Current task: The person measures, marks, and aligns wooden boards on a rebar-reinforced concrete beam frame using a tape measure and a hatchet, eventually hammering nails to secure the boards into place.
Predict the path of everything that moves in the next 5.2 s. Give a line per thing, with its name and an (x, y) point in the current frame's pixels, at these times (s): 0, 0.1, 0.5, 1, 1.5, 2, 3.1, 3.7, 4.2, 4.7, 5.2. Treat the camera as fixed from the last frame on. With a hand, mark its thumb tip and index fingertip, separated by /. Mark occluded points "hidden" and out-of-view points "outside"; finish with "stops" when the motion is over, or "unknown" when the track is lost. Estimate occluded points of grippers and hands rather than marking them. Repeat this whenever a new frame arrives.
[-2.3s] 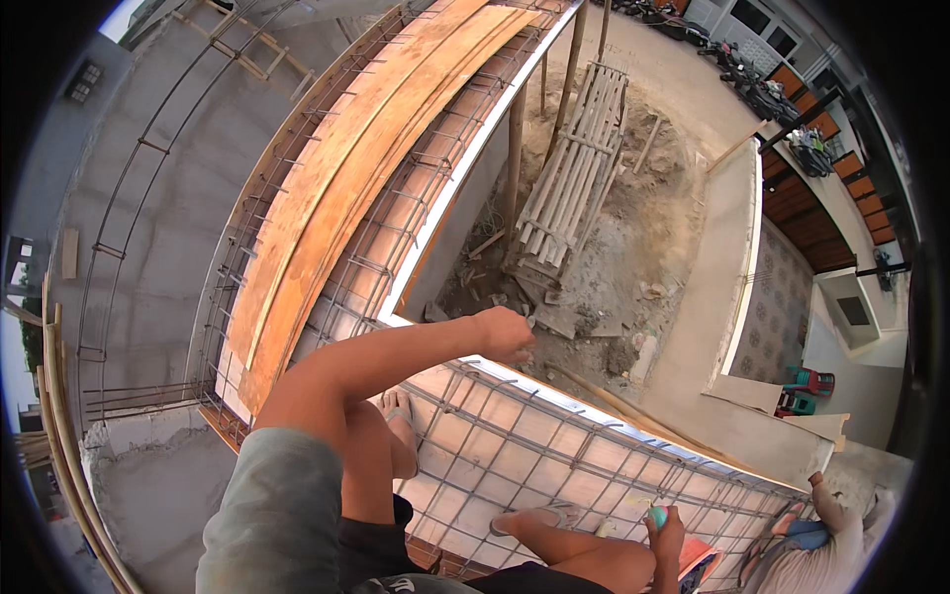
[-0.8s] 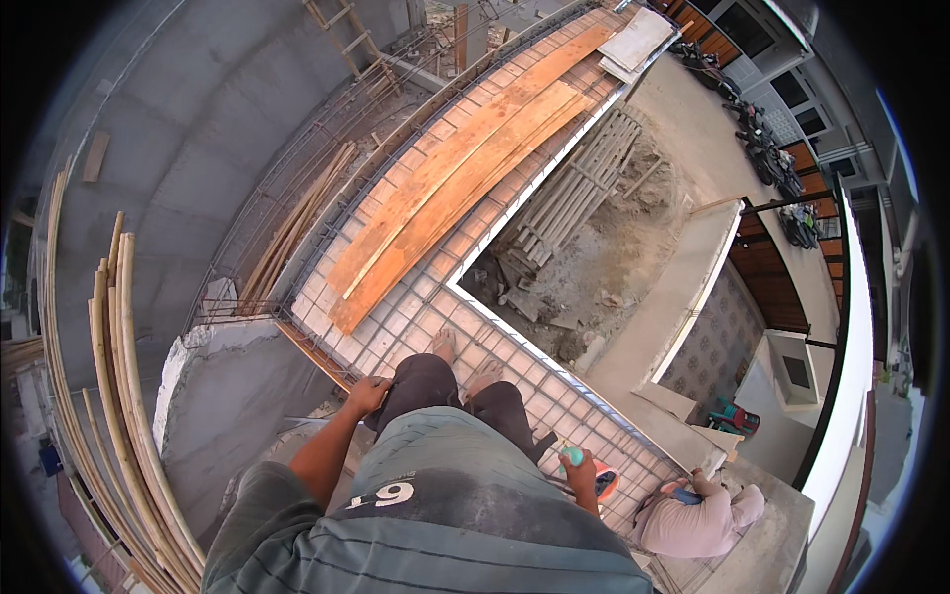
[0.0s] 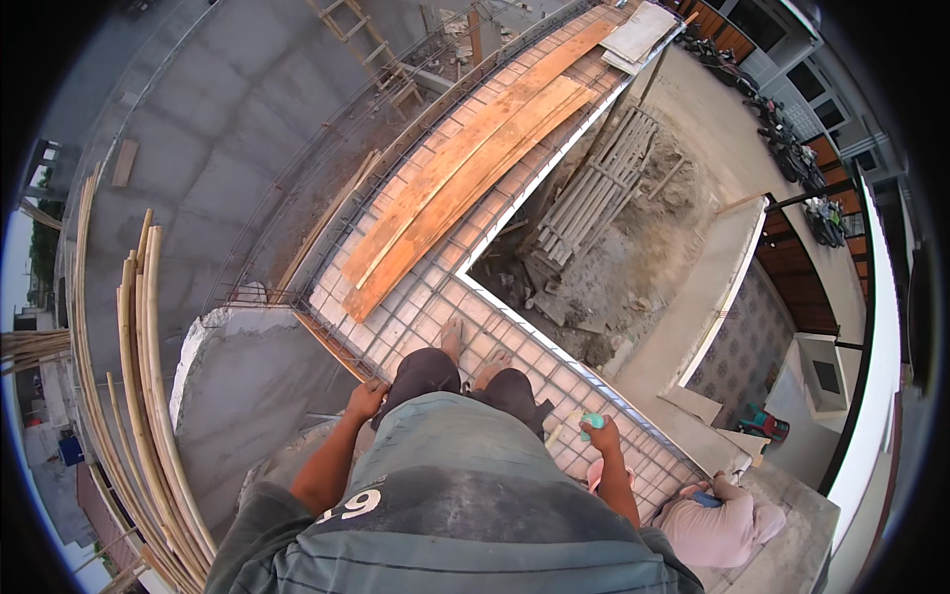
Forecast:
teal and pink tape measure: (592, 423) (588, 425) (567, 421) (505, 441) (446, 494) (525, 430) (470, 415) (475, 376) (478, 383) (476, 389) (468, 388)
orange bucket with black bag: (597, 477) (597, 477) (597, 477) (597, 477) (597, 477) (597, 477) (568, 431) (519, 381) stops
left hand: (387, 381)/(385, 390) (387, 374)/(386, 385) (362, 365)/(363, 375) (343, 286)/(340, 291) (400, 251)/(399, 253) (537, 424)/(529, 423) (483, 411)/(477, 416) (494, 369)/(482, 367) (496, 377)/(484, 378) (494, 382)/(482, 384) (487, 380)/(476, 384)
right hand: (580, 422)/(596, 420) (575, 428)/(590, 426) (553, 420)/(567, 421) (497, 429)/(518, 439) (467, 504)/(459, 492) (539, 435)/(536, 428) (549, 448)/(554, 446) (533, 409)/(538, 406) (533, 382)/(537, 378) (526, 378)/(528, 381) (535, 382)/(531, 382)

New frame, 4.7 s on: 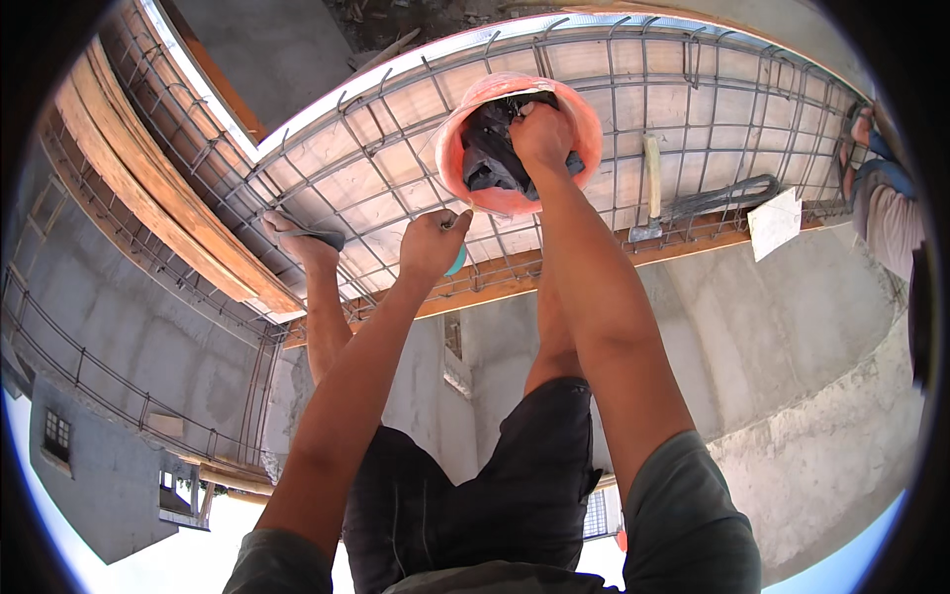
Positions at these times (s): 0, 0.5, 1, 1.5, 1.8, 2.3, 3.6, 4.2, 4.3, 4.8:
teal and pink tape measure: (457, 260) (445, 275) (426, 301) (449, 277) (482, 254) (531, 273) (436, 368) (233, 438) (212, 433) (241, 438)
wooden-handled hatchet: (652, 190) (652, 190) (652, 190) (652, 190) (652, 190) (652, 190) (653, 267) (658, 383) (602, 427) (341, 388)
small metal nails: hidden hidden hidden (435, 240) (488, 206) (552, 224) (431, 354) (207, 413) (188, 411) hidden
left hand: (468, 214)/(458, 230) (455, 228)/(452, 242) (434, 257)/(436, 269) (462, 228)/(462, 234) (502, 213)/(489, 210) (551, 239)/(548, 237) (455, 353)/(454, 342) (203, 421)/(212, 403) (187, 418)/(196, 405) (217, 416)/(225, 407)
right hand: (516, 118)/(527, 117) (538, 122)/(532, 124) (532, 129)/(535, 131) (525, 138)/(527, 147) (498, 201)/(499, 201) (565, 214)/(554, 208) (656, 238)/(652, 242) (615, 384)/(628, 383) (571, 426)/(583, 426) (383, 407)/(419, 410)

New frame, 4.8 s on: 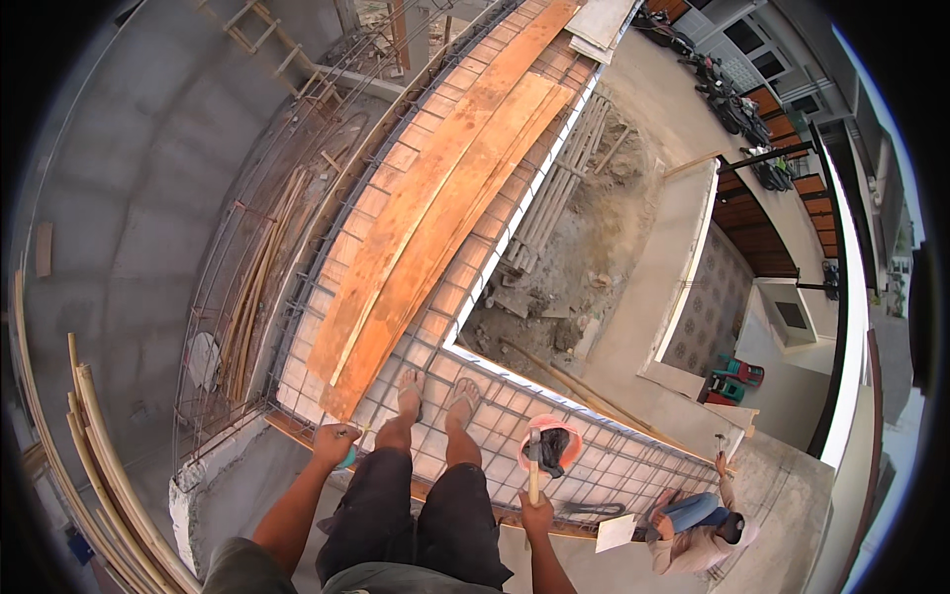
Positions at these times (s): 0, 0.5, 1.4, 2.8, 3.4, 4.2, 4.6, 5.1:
teal and pink tape measure: (346, 457) (350, 493) (366, 382) (387, 337) (380, 328) (385, 301) (371, 311) (369, 328)
wooden-handled hatchet: (534, 472) (549, 454) (443, 297) (423, 283) stops
small metal nails: hidden hidden (362, 366) (377, 322) hidden hidden hidden hidden
left hand: (359, 431)/(357, 432) (350, 468)/(349, 467) (370, 363)/(369, 365) (382, 318)/(388, 321) (362, 312)/(369, 313) (346, 312)/(351, 306) (381, 319)/(369, 306) (377, 327)/(373, 328)
right hand: (524, 490)/(529, 499) (544, 474)/(557, 474) (457, 316)/(463, 302) (399, 307)/(398, 304) (383, 327)/(389, 327) (392, 295)/(388, 309) (383, 307)/(379, 324) (366, 324)/(371, 319)

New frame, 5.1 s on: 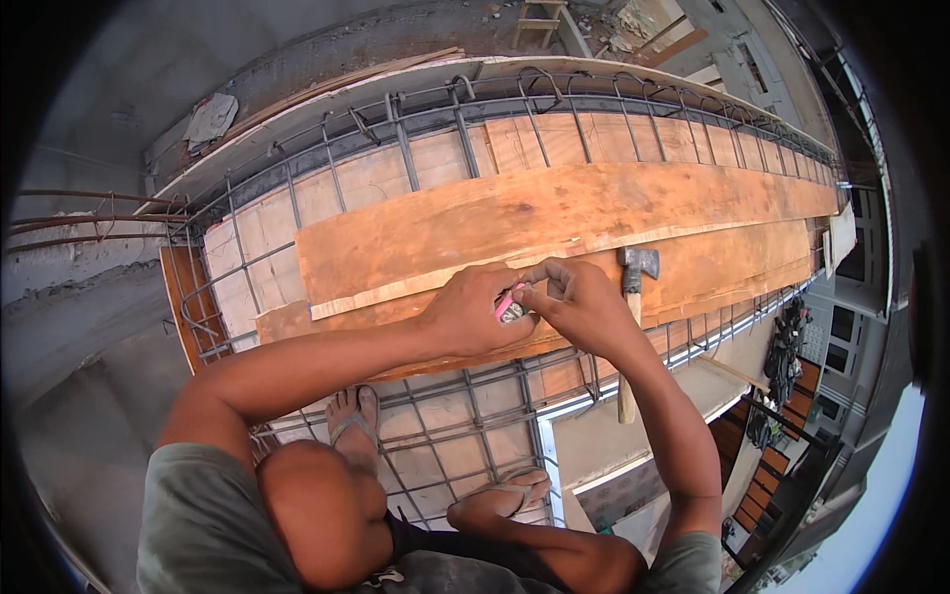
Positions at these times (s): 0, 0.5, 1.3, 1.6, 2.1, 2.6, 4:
teal and pink tape measure: (512, 304) (483, 318) (501, 310) (496, 320) stops
left hand: (537, 323)/(511, 308) (484, 285)/(489, 316) (487, 288)/(487, 321) (488, 291)/(465, 324) (453, 216)/(457, 207) (456, 216)/(466, 212) (462, 224)/(464, 218)
right hand: (525, 297)/(535, 293) (465, 173)/(467, 167) (482, 318)/(511, 290) (486, 330)/(509, 311) (488, 333)/(512, 317) stops

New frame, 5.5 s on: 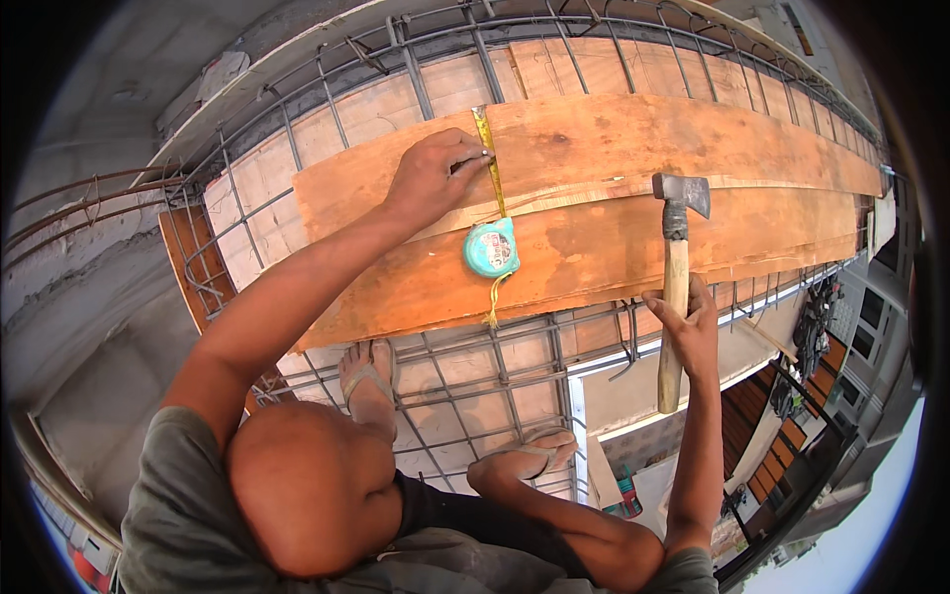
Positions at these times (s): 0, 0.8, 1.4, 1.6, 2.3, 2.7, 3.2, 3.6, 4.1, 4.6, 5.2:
teal and pink tape measure: (491, 249) (491, 249) (491, 249) (491, 249) (491, 249) (491, 249) (491, 249) (488, 271) (485, 297) (525, 327) (536, 340)
wooden-handled hatchet: (675, 275) (539, 199) (543, 191) (549, 192) (540, 190) (624, 214) (691, 247) (668, 287) stops
long plywood board: (586, 144) (586, 144) (586, 144) (586, 144) (586, 144) (586, 144) (586, 144) (586, 144) (586, 144) (586, 144) (754, 176)
left hand: (483, 163)/(486, 158) (479, 164)/(485, 156) (486, 163)/(486, 156) (486, 163)/(486, 157) (485, 163)/(483, 159) (482, 186)/(480, 138) (446, 236)/(455, 121) (429, 206)/(455, 128) (404, 182)/(421, 103) (347, 234)/(353, 125) (277, 332)/(244, 218)
right hand: (652, 297)/(660, 279) (567, 250)/(556, 190) (569, 246)/(562, 188) (569, 245)/(567, 184) (568, 250)/(562, 189) (611, 259)/(634, 207) (632, 256)/(667, 234) (444, 251)/(492, 213) (474, 319)/(491, 280) (517, 337)/(535, 304) (667, 168)/(641, 169)

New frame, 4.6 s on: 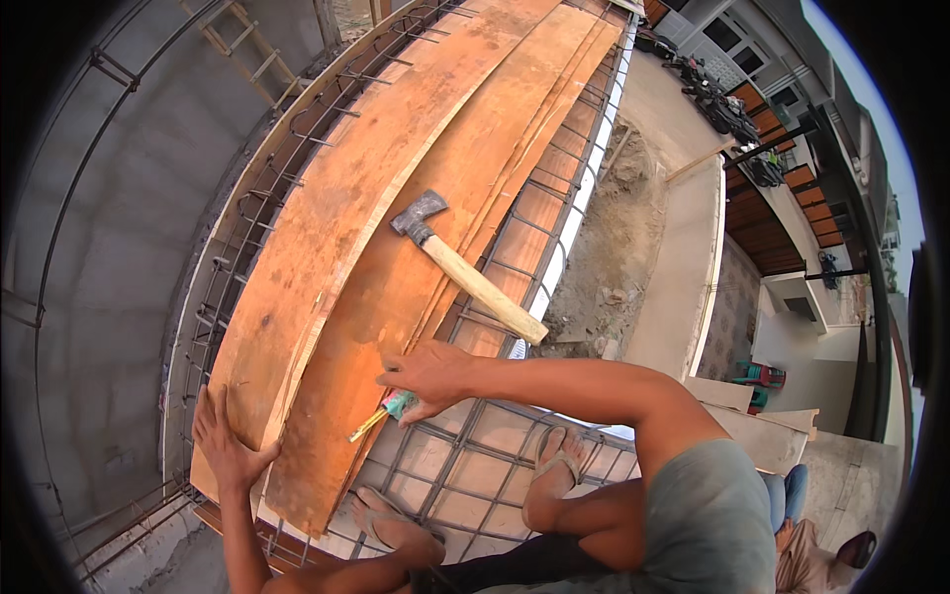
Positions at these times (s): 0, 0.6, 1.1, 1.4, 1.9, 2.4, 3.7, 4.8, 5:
wooden-handled hatchet: (460, 269) (460, 269) (460, 269) (460, 269) (460, 269) (460, 269) (454, 261) (532, 190) (538, 203)
long plywood board: (349, 200) (381, 163) (388, 190) (382, 210) (365, 243) (404, 269) (359, 269) (348, 317) (348, 317)
left hand: (271, 439)/(218, 385) (271, 516)/(206, 464) (233, 375)/(234, 389) (221, 421)/(223, 458) (225, 523)/(220, 516) (214, 518)/(209, 524) (268, 434)/(275, 445) (277, 442)/(262, 428) (325, 421)/(299, 383)
right hand: (413, 411)/(400, 381) (375, 218)/(377, 234) (306, 430)/(321, 443) (352, 469)/(342, 449) (367, 260)/(367, 274) (335, 413)/(354, 429) (462, 300)/(480, 265) (519, 205)/(547, 196) (525, 219)/(550, 203)

